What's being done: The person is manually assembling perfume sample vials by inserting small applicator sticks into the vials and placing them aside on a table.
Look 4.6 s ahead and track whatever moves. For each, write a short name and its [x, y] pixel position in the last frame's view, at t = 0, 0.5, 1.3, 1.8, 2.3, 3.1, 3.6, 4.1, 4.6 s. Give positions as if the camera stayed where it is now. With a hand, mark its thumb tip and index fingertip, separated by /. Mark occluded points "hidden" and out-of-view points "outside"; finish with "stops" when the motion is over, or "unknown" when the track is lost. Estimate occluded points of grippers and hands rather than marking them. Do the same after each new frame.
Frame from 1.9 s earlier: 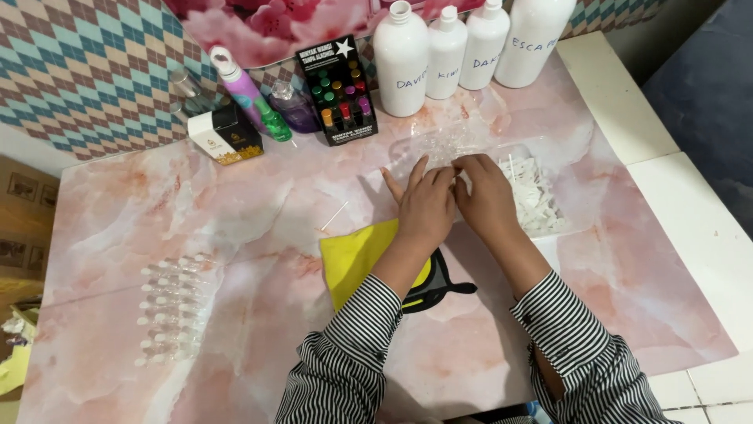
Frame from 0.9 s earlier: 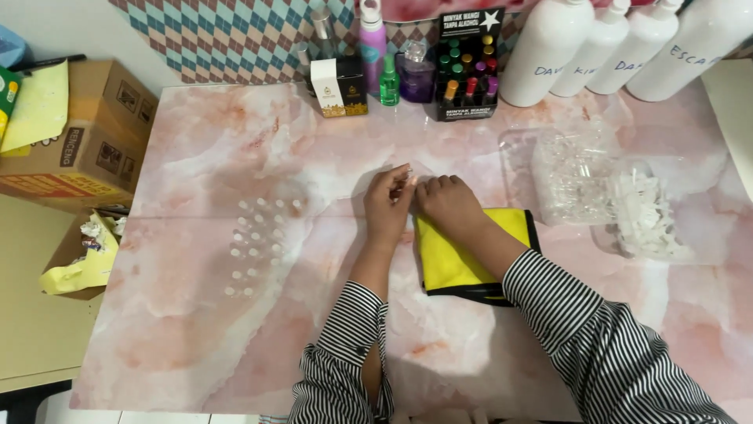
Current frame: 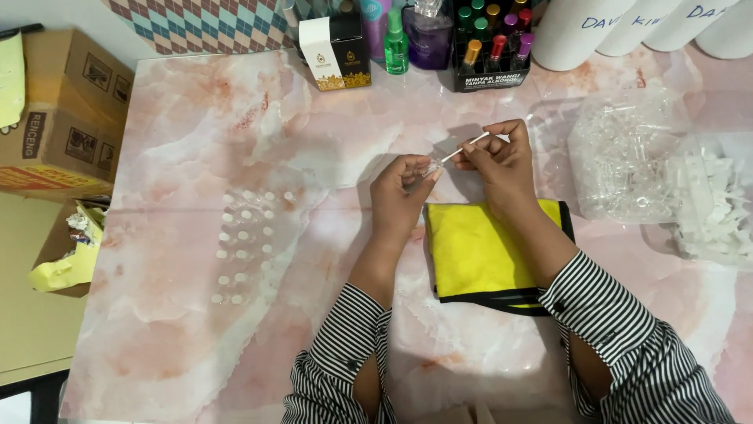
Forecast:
white cotton swab stick: [464, 148] [450, 160] [460, 155] [477, 145] [456, 156] [454, 159] [460, 153] stops
left hand: [438, 175]/[429, 161] [437, 176]/[429, 162] [432, 165]/[429, 156] [434, 167]/[425, 156] [442, 173]/[429, 159] [430, 163]/[426, 154] [441, 172]/[428, 154] [429, 163]/[430, 153] [441, 175]/[426, 153]
right hand: [466, 145]/[490, 128] [455, 156]/[470, 148] [465, 148]/[482, 141] [486, 138]/[505, 132] [461, 151]/[481, 143] [454, 156]/[472, 150] [465, 146]/[483, 143] [463, 152]/[478, 148] [465, 146]/[483, 144]

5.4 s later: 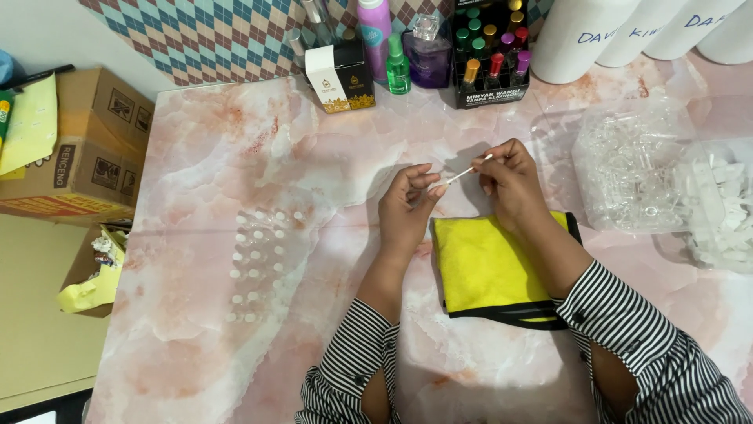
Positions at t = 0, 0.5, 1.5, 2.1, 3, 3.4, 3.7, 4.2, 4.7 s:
white cotton swab stick: [468, 170] [486, 160] [460, 175] [460, 171] [458, 174] [465, 171] [474, 165] [458, 176] [461, 173]
left hand: [445, 187]/[432, 168] [443, 184]/[431, 167] [447, 189]/[432, 167] [435, 180]/[434, 169] [448, 190]/[432, 169] [446, 190]/[434, 170] [444, 188]/[432, 168] [425, 176]/[431, 168] [439, 182]/[431, 167]
right hand: [476, 161]/[491, 155] [494, 150]/[511, 144] [462, 169]/[478, 163] [464, 165]/[481, 159] [460, 167]/[477, 161] [468, 164]/[484, 159] [480, 157]/[497, 153] [464, 168]/[479, 163] [461, 168]/[477, 163]

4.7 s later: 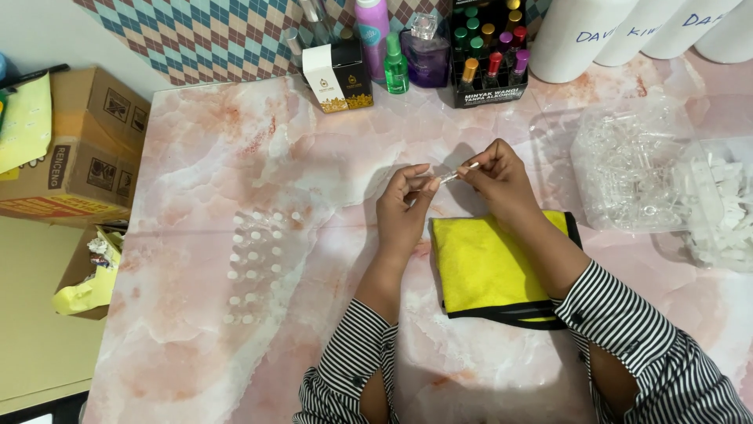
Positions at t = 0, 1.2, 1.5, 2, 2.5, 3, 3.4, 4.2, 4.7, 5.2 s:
white cotton swab stick: [459, 173] [457, 171] [456, 176] [469, 163] [457, 174] [461, 174] [475, 166] [461, 174] [471, 165] [463, 169]
right hand: [459, 168]/[475, 163] [461, 164]/[479, 158] [461, 167]/[475, 165] [476, 154]/[493, 155] [461, 166]/[478, 164] [463, 170]/[478, 166] [481, 157]/[498, 153] [464, 165]/[481, 163] [480, 154]/[497, 153] [465, 161]/[482, 160]

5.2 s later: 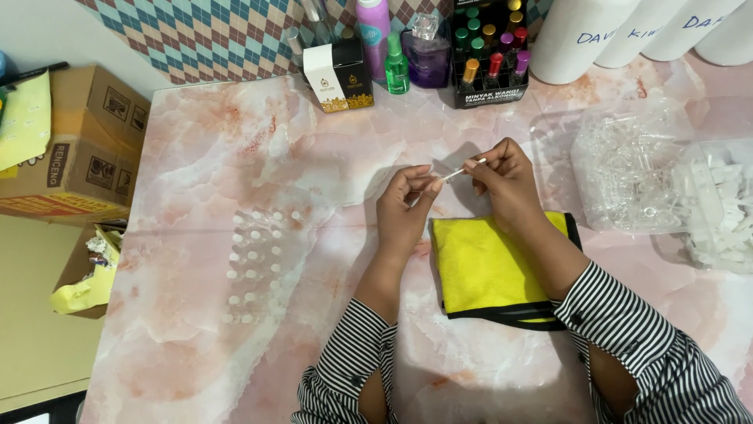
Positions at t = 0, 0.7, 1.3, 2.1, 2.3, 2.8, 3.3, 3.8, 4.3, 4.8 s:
left hand: [443, 183]/[432, 169] [430, 178]/[431, 171] [432, 177]/[432, 170] [445, 189]/[432, 169] [445, 190]/[431, 170] [432, 178]/[435, 169] [437, 182]/[432, 170] [447, 187]/[432, 169] [447, 190]/[432, 172] [453, 197]/[435, 172]
right hand: [466, 162]/[482, 160] [471, 164]/[484, 159] [460, 166]/[475, 165] [478, 157]/[493, 155] [477, 155]/[492, 156] [462, 165]/[478, 165] [462, 167]/[475, 165] [475, 161]/[489, 158] [467, 162]/[483, 161] [453, 175]/[468, 168]

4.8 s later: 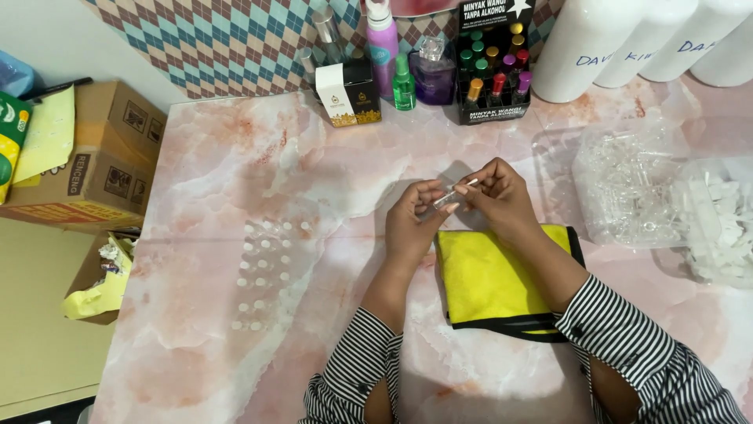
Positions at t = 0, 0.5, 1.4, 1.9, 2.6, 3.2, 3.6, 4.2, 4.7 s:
white cotton swab stick: [458, 191] [467, 182] [463, 186] [466, 187] [461, 189] [467, 185] [470, 181] [463, 189] [463, 189]
left hand: [457, 209]/[440, 185] [439, 192]/[439, 182] [455, 200]/[445, 186] [438, 191]/[439, 181] [453, 202]/[438, 181] [436, 192]/[437, 180] [449, 202]/[436, 181] [455, 201]/[442, 184] [439, 191]/[442, 184]
right hand: [457, 188]/[472, 181] [473, 174]/[485, 171] [468, 175]/[483, 175] [473, 174]/[487, 172] [465, 182]/[480, 181] [471, 175]/[488, 175] [476, 172]/[494, 173] [466, 181]/[483, 182] [465, 179]/[481, 178]

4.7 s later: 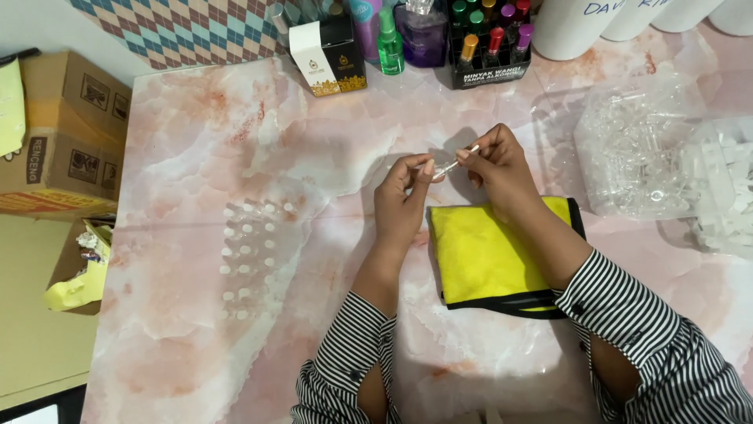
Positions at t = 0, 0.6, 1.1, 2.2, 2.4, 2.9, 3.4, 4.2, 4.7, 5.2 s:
white cotton swab stick: [456, 161] [457, 159] [458, 159] [472, 152] [466, 152] [459, 163] stops
left hand: [430, 165]/[433, 157] [443, 173]/[433, 157] [449, 180]/[434, 159] [425, 163]/[431, 155] [431, 166]/[432, 157] [450, 182]/[431, 157] [444, 176]/[426, 150] [441, 171]/[432, 155] [421, 162]/[430, 155] [438, 170]/[430, 155]
right hand: [459, 150]/[476, 148] [458, 150]/[478, 149] [460, 148]/[479, 149] [476, 139]/[495, 137] [470, 140]/[491, 142] [458, 152]/[476, 150] [461, 153]/[476, 152] [458, 150]/[478, 149] [464, 147]/[481, 150] [456, 152]/[476, 151]

